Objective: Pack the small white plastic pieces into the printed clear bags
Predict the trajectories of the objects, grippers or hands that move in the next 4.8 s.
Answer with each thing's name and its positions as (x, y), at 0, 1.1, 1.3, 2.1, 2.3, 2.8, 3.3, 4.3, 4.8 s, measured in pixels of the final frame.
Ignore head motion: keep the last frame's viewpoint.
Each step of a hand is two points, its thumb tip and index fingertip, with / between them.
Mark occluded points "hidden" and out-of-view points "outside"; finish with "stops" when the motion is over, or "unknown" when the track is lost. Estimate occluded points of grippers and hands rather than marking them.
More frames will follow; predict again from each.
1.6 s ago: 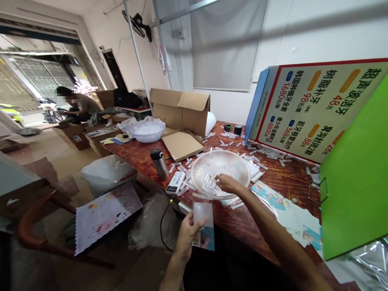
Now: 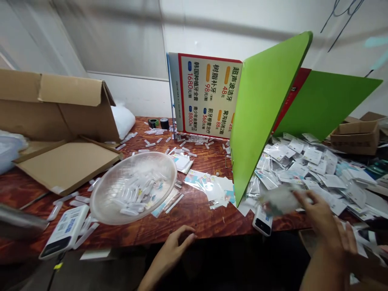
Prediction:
printed clear bag: hidden (196, 206) (187, 216) (186, 204) (186, 209) (187, 229) (188, 262) (183, 290) (171, 279)
left hand: (195, 236)/(196, 235) (190, 217)/(185, 195) (188, 214)/(189, 207) (183, 207)/(183, 200) (183, 210)/(184, 209) (183, 214)/(180, 223) (185, 234)/(181, 247) (186, 267)/(190, 266) unknown
right hand: (297, 194)/(299, 200) (214, 211)/(206, 212) (198, 197)/(197, 203) (179, 154)/(176, 153) (179, 152)/(178, 151) (197, 201)/(196, 198) (202, 221)/(199, 222) (190, 254)/(188, 256) unknown

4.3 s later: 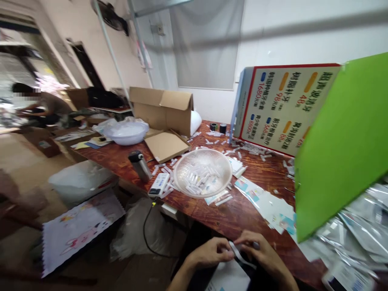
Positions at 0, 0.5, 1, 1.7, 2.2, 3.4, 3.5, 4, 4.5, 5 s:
printed clear bag: (229, 275) (219, 257) (211, 243) (184, 265) (184, 253) (229, 270) (232, 269) (253, 273) outside hidden

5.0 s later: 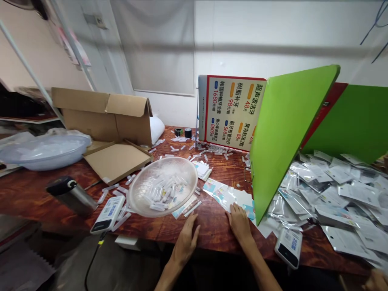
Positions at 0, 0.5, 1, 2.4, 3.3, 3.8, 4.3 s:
printed clear bag: (238, 203) (209, 216) (208, 216) (206, 224) (200, 269) (200, 256) (184, 261)
left hand: (199, 226)/(199, 215) (192, 204)/(206, 211) (206, 214)/(207, 210) (202, 215)/(195, 219) (204, 250)/(196, 255) (197, 239)/(199, 244) (181, 249)/(181, 248)
right hand: (228, 211)/(228, 206) (227, 216)/(220, 213) (220, 171)/(217, 171) (218, 204)/(217, 203) unknown

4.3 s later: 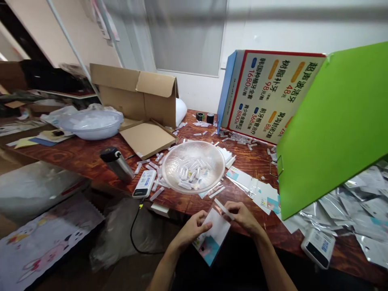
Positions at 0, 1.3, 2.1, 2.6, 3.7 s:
printed clear bag: (212, 235) (212, 239) (276, 264) hidden hidden
left hand: (213, 226)/(210, 224) (210, 214)/(212, 223) (270, 247)/(271, 253) (245, 229)/(243, 222) (224, 208)/(223, 193)
right hand: (222, 216)/(225, 220) (222, 210)/(225, 212) (301, 267)/(292, 256) unknown

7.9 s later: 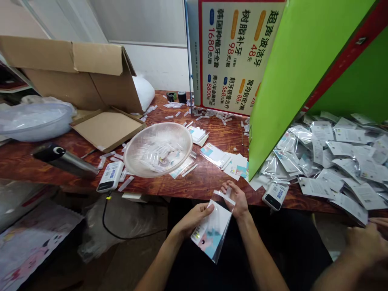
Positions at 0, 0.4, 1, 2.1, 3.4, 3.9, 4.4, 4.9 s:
printed clear bag: (212, 230) (207, 233) (207, 233) (207, 239) (212, 236) (210, 237) (220, 230) hidden
left hand: (215, 206)/(218, 213) (212, 212)/(215, 216) (212, 213)/(217, 217) (214, 219)/(215, 224) (218, 220)/(220, 221) (215, 213)/(213, 225) (225, 211)/(223, 220) (205, 182)/(205, 190)
right hand: (227, 184)/(229, 185) (221, 198)/(220, 192) (219, 205)/(218, 207) (224, 229)/(221, 226) (238, 205)/(236, 204) (233, 211)/(229, 214) (260, 214)/(258, 211) (278, 181)/(276, 192)

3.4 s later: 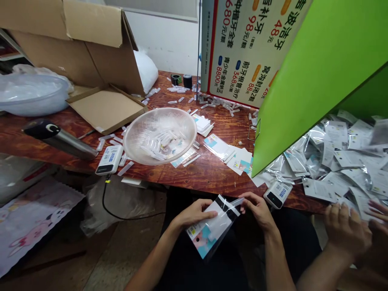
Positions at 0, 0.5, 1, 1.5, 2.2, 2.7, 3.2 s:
printed clear bag: (211, 228) (209, 229) (219, 224) hidden hidden hidden hidden
printed clear bag: hidden hidden hidden hidden (232, 155) (180, 180) (204, 175)
left hand: (219, 214)/(219, 214) (216, 207)/(212, 218) (226, 206)/(223, 214) (207, 175)/(206, 182) (202, 175)/(203, 181) (179, 172)/(185, 167) (198, 165)/(195, 156)
right hand: (240, 201)/(237, 199) (234, 206)/(229, 208) (262, 212)/(260, 208) (286, 182)/(281, 192) (236, 143)/(235, 145) (180, 155)/(180, 160) (165, 135)/(166, 136)

